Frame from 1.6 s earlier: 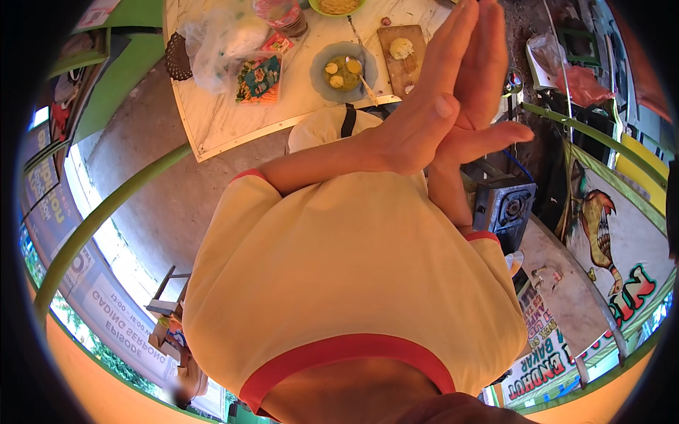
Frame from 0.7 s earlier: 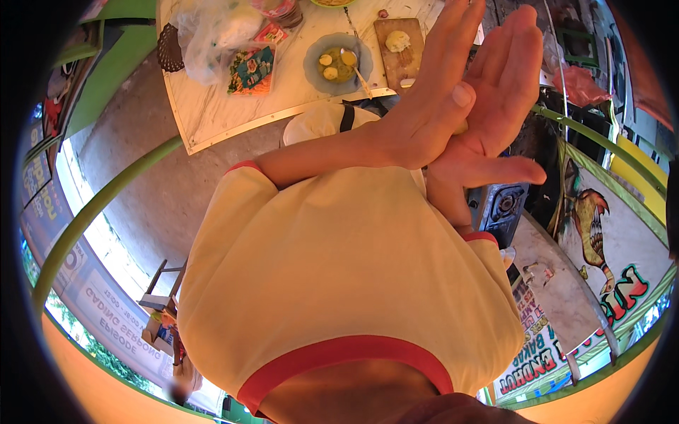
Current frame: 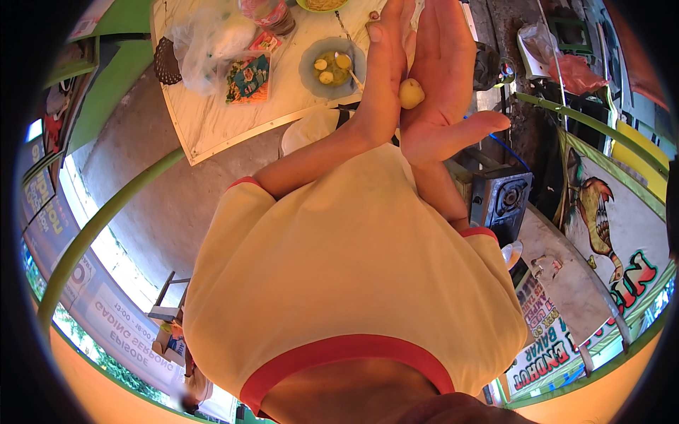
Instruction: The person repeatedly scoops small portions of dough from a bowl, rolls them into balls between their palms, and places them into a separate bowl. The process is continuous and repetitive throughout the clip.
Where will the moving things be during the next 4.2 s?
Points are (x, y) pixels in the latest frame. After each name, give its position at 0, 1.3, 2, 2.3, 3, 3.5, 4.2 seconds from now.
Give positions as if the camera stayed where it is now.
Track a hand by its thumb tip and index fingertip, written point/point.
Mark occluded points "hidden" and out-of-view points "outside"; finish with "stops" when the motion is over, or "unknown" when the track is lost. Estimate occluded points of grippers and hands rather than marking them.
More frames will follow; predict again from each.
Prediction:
small yellow dough ball: (411, 93) (424, 74) (419, 85) (404, 97) (392, 89) (424, 94) (400, 78)
left hand: (375, 20)/outside (317, 46)/outside (358, 8)/outside outside (428, 89)/outside unknown
right hand: (520, 120)/outside (458, 27)/outside unknown

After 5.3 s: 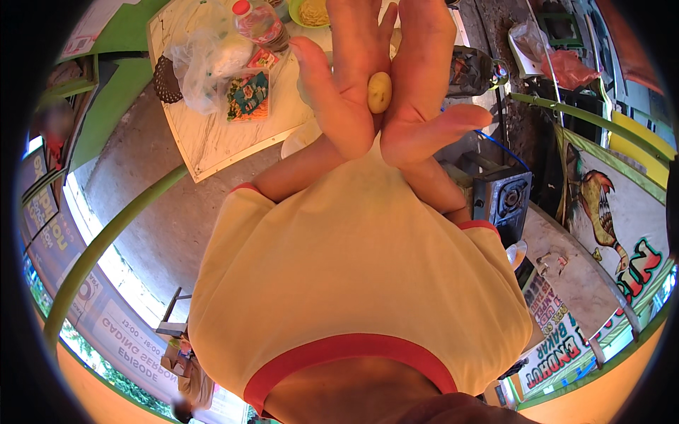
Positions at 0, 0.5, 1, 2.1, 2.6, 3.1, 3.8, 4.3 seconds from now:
small yellow dough ball: (379, 92) (342, 63) (342, 63) hidden (329, 82) (332, 86) (337, 90) (337, 90)
metal spoon: (354, 91) (354, 91) (354, 91) (354, 91) (354, 91) (354, 91) (354, 91) (355, 76)
left hand: (280, 41)/outside outside (303, 4)/outside (308, 77)/(293, 86) (331, 85)/(336, 77) (344, 96)/(349, 87) (312, 81)/(313, 73) (306, 91)/(306, 83)
right hand: (470, 109)/outside (373, 80)/(363, 39) (359, 76)/(347, 41) (402, 118)/(400, 115) (408, 121)/(405, 119) (412, 123)/(409, 122) (370, 100)/(376, 100) (365, 84)/(366, 86)

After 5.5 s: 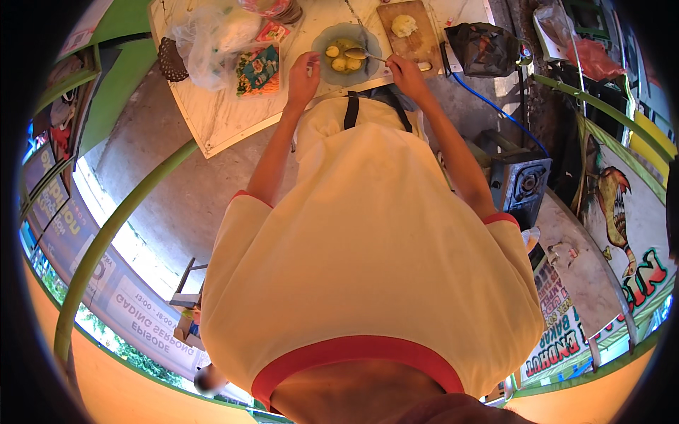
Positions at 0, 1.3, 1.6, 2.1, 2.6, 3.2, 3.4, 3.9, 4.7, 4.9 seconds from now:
right hand: (390, 63)/(388, 64) (388, 59)/(386, 61) (390, 63)/(393, 65) (383, 63)/(383, 64) (386, 51)/(386, 52) (373, 54)/(373, 57) (376, 54)/(377, 57) (379, 54)/(381, 58) (388, 53)/(389, 57) (380, 56)/(381, 58)

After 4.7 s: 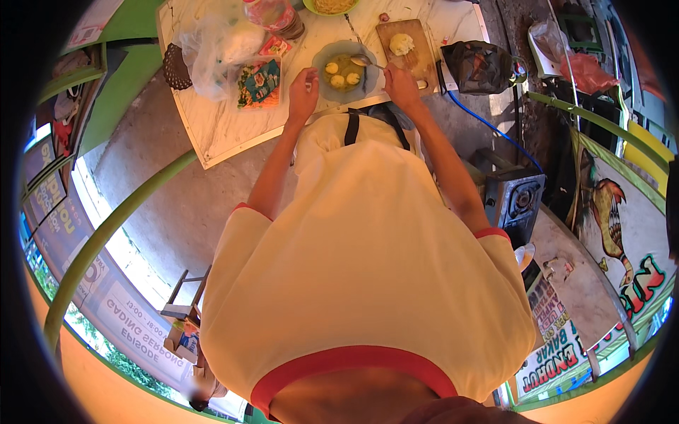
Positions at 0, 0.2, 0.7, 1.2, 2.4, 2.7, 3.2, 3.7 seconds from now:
rough lump of yellow dough: (401, 45) (401, 45) (401, 45) (401, 45) (397, 44) (396, 45) (397, 42) (379, 52)
right hand: (385, 71)/(386, 75) (377, 74)/(378, 76) (380, 65)/(383, 67) (383, 60)/(384, 61) (390, 48)/(398, 25) (388, 54)/(394, 30) (389, 38)/(391, 39) (400, 61)/(409, 39)

